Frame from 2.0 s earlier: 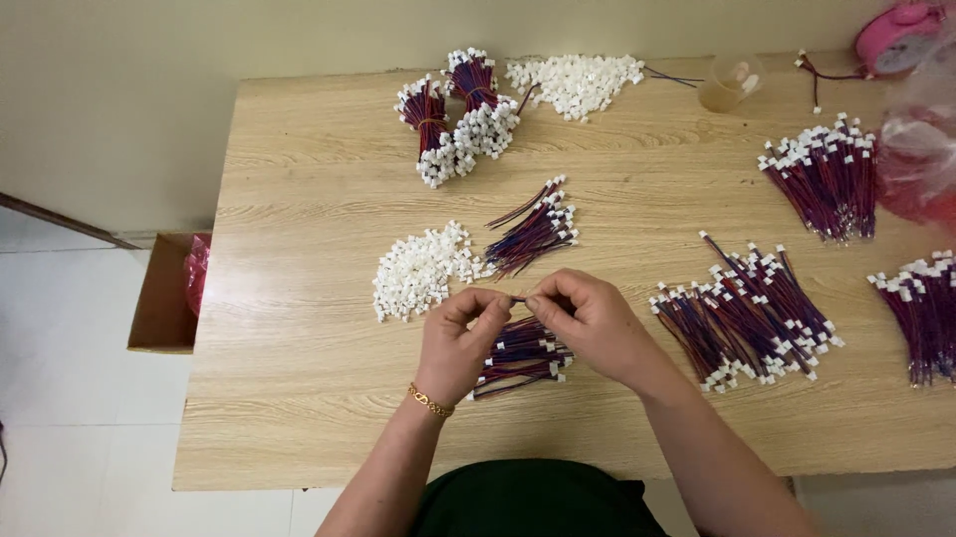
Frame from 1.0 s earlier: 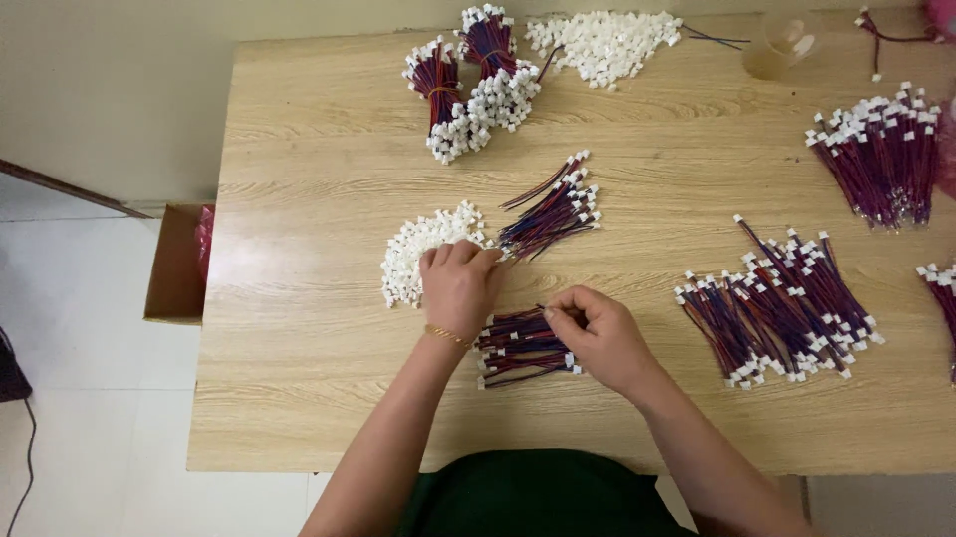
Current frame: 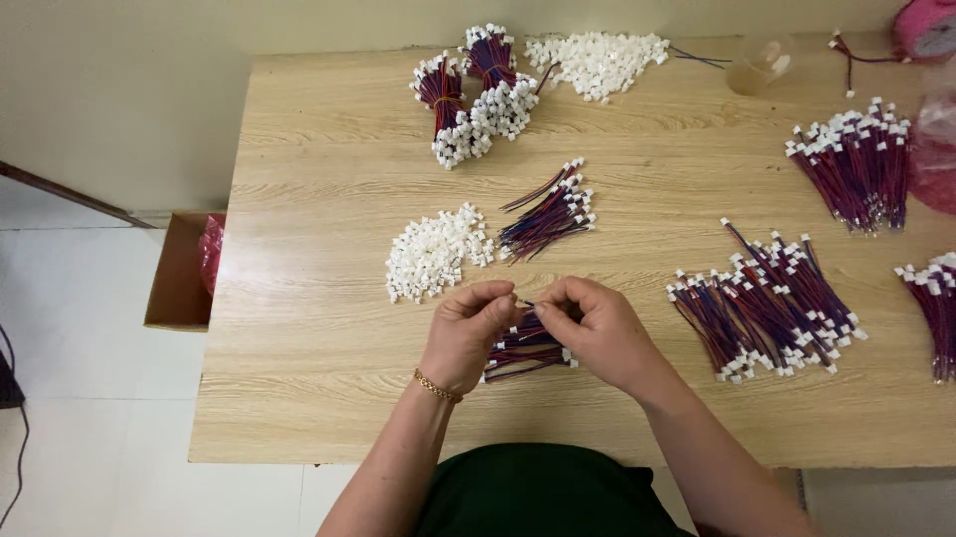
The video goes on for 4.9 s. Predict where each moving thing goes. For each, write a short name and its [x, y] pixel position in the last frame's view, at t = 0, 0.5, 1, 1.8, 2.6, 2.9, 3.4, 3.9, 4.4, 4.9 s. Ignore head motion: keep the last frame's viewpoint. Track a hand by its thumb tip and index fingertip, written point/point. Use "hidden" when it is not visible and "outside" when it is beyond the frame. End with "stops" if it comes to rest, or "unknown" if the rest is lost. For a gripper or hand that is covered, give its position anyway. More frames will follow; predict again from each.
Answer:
left hand: [511, 302]/[510, 290] [515, 308]/[512, 295] [512, 305]/[518, 289] [513, 307]/[519, 292] [520, 315]/[523, 304] [511, 309]/[515, 297] [506, 305]/[513, 292] [509, 306]/[515, 293] [513, 311]/[516, 300] [495, 323]/[499, 315]
right hand: [540, 308]/[539, 310] [539, 311]/[544, 314] [541, 308]/[546, 311] [542, 310]/[546, 315] [534, 312]/[542, 318] [531, 311]/[529, 311] [532, 311]/[541, 313] [537, 305]/[546, 307] [527, 305]/[536, 313] [591, 237]/[600, 226]

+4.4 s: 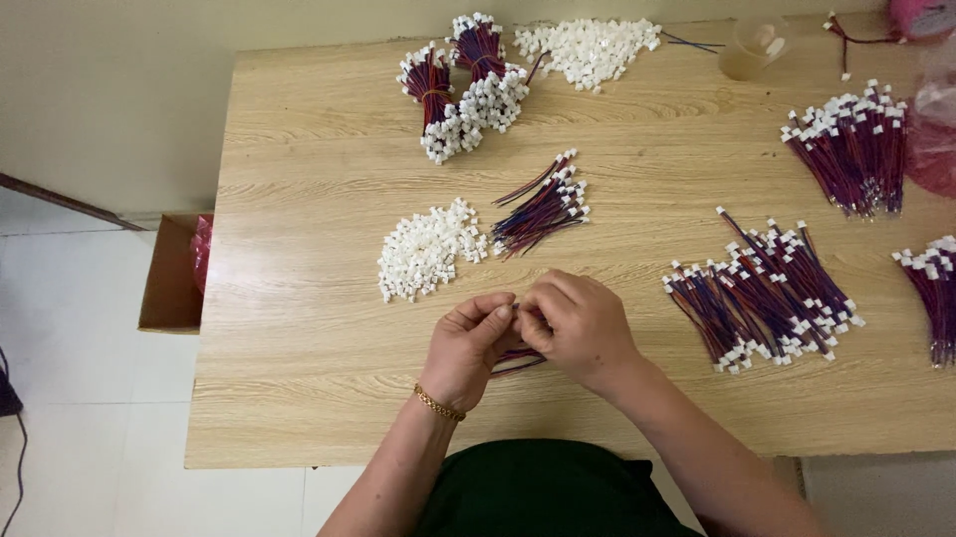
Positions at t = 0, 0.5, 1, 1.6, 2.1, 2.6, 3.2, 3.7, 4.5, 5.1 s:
red and blue wire lead: hidden [558, 227] [558, 226] [562, 283] [548, 289] [547, 280] [546, 287] [548, 292] [520, 305] [522, 304]
left hand: [507, 311]/[510, 299] [490, 323]/[493, 314] [487, 303]/[487, 280] [564, 291]/[573, 278] [521, 299]/[526, 298] [490, 304]/[498, 308] [493, 309]/[498, 314] [500, 309]/[504, 312] [512, 310]/[512, 309] [501, 305]/[510, 303]
right hand: [520, 305]/[530, 313] [585, 232]/[594, 220] [591, 237]/[597, 229] [576, 289]/[567, 275] [586, 288]/[584, 267] [599, 277]/[602, 252] [596, 283]/[598, 245] [603, 283]/[602, 241] [527, 310]/[523, 307] [533, 310]/[535, 314]

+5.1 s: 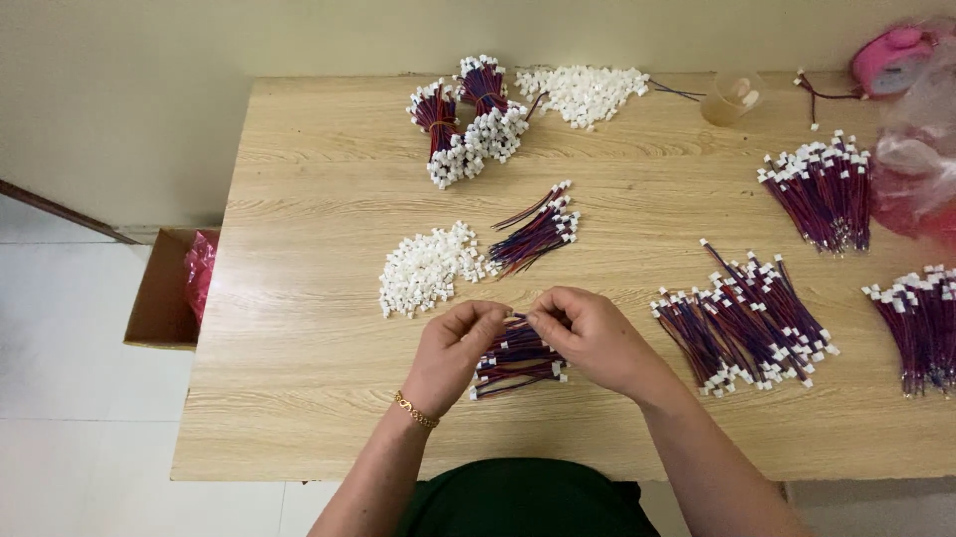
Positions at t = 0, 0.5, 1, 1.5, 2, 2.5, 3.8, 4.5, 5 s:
bunch of red and blue wires with white connectors: [536, 233] [536, 233] [536, 233] [556, 219] [554, 203] [543, 209] stops
red and blue wire lead: [520, 315] [513, 318] [534, 310] [564, 282] [573, 279] [552, 285] [531, 321] stops
left hand: [500, 316]/[509, 315] [499, 325]/[499, 330] [487, 292]/[490, 284] [540, 244]/[543, 232] [538, 216]/[542, 197] [503, 264]/[504, 257] [511, 321]/[514, 306] [515, 323]/[518, 311] [514, 325]/[519, 313]
right hand: [531, 320]/[533, 325] [524, 318]/[519, 309] [538, 315]/[537, 322] [567, 290]/[564, 293] [576, 282]/[574, 287] [555, 292]/[555, 296] [536, 329]/[544, 332] stops

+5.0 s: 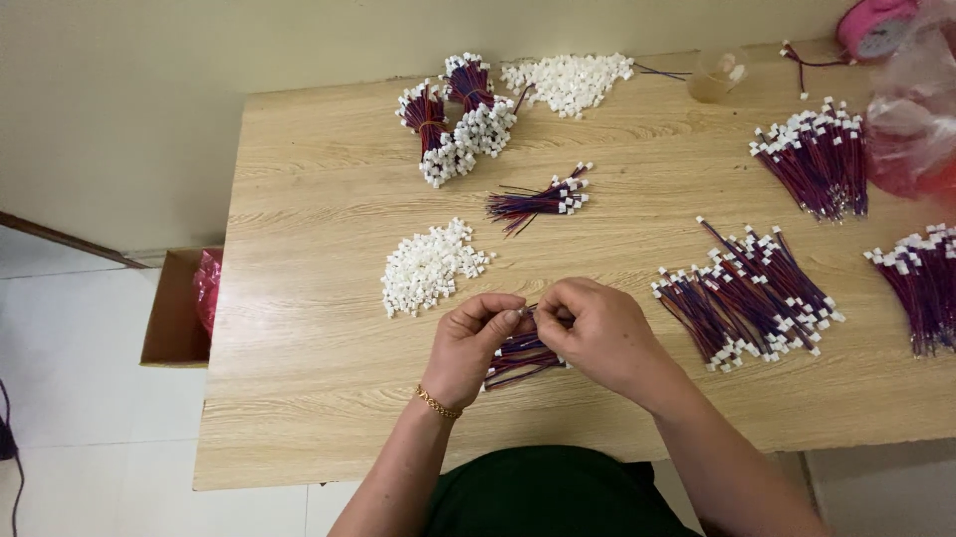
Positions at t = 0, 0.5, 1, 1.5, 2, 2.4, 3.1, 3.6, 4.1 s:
red and blue wire lead: hidden hidden hidden hidden hidden hidden [547, 202] [546, 238] [553, 281]
left hand: [517, 315]/[521, 303] [516, 318]/[520, 308] [506, 304]/[512, 295] [504, 304]/[510, 294] [507, 305]/[512, 295] [508, 307]/[512, 298] [484, 322]/[488, 307] [544, 257]/[537, 216] [548, 284]/[559, 285]
right hand: [539, 317]/[547, 321] [531, 318]/[540, 323] [530, 313]/[529, 311] [532, 304]/[539, 308] [532, 302]/[539, 307] [525, 306]/[528, 304] [559, 203]/[565, 199] [560, 239]/[560, 237] [560, 289]/[555, 282]

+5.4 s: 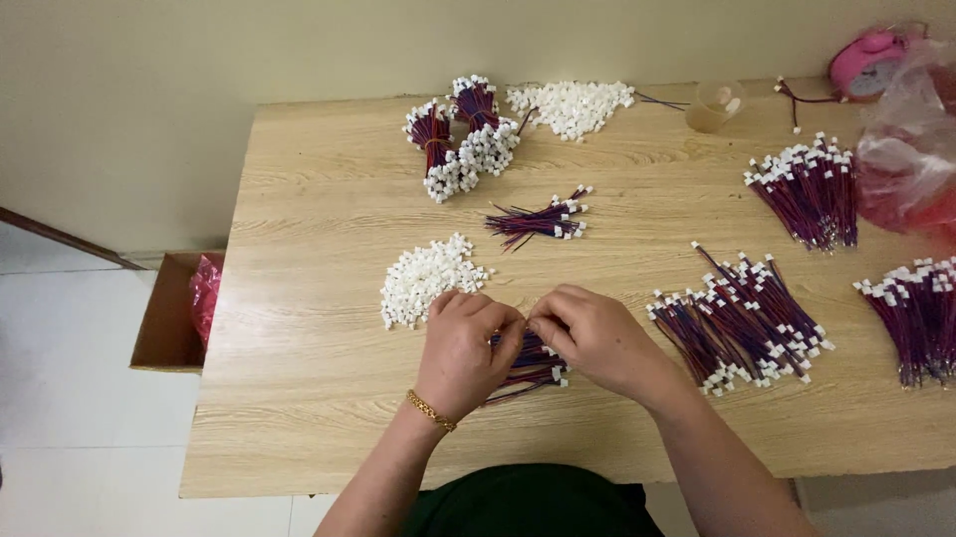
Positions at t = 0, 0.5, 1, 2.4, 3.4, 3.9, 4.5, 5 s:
red and blue wire lead: [527, 321] [526, 311] [522, 312] [514, 316] [537, 298] [530, 311] [524, 317] [520, 318]
small white plastic connector: hidden hidden hidden hidden hidden [505, 295] [512, 315] [516, 316]
left hand: [520, 325]/[518, 326] [512, 315]/[515, 309] [509, 316]/[513, 321] [504, 318]/[510, 322] [493, 268]/[491, 268] [500, 295]/[505, 288] [501, 313]/[507, 304] [510, 316]/[514, 307]

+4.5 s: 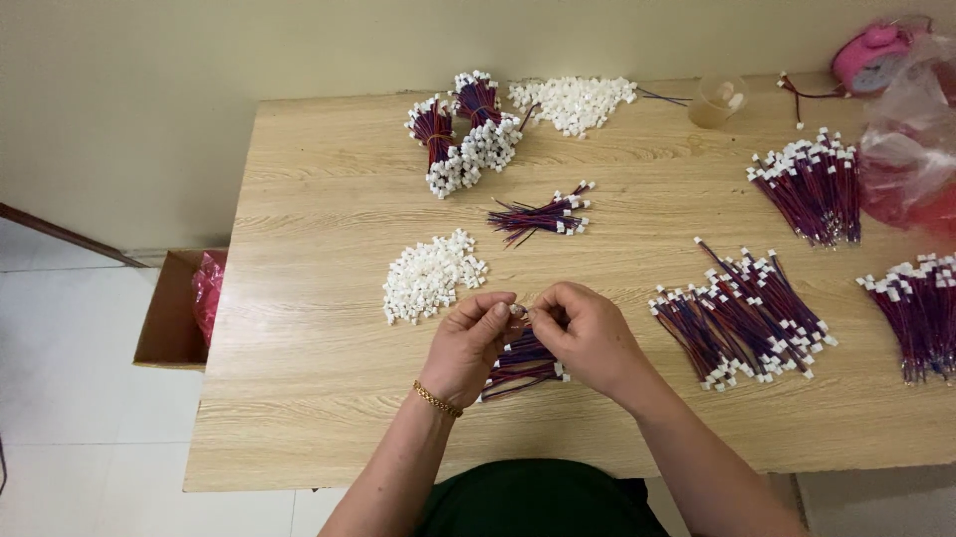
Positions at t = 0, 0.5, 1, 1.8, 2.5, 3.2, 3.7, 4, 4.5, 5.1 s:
red and blue wire lead: hidden hidden hidden hidden hidden hidden [551, 213] [546, 219] [546, 290] [548, 285]
left hand: [504, 307]/[510, 298] [514, 310]/[517, 301] [509, 309]/[514, 303] [500, 304]/[508, 299] [504, 307]/[509, 301] [485, 322]/[485, 318] [495, 310]/[497, 301] [510, 274]/[498, 245] [547, 299]/[554, 292] [489, 302]/[497, 310]
right hand: [531, 313]/[537, 318] [530, 314]/[536, 319] [525, 309]/[530, 312] [529, 314]/[538, 321] [525, 309]/[531, 315] [574, 210]/[572, 206] [565, 214]/[564, 212] [568, 237]/[572, 219] [555, 298]/[545, 291] [600, 274]/[603, 262]

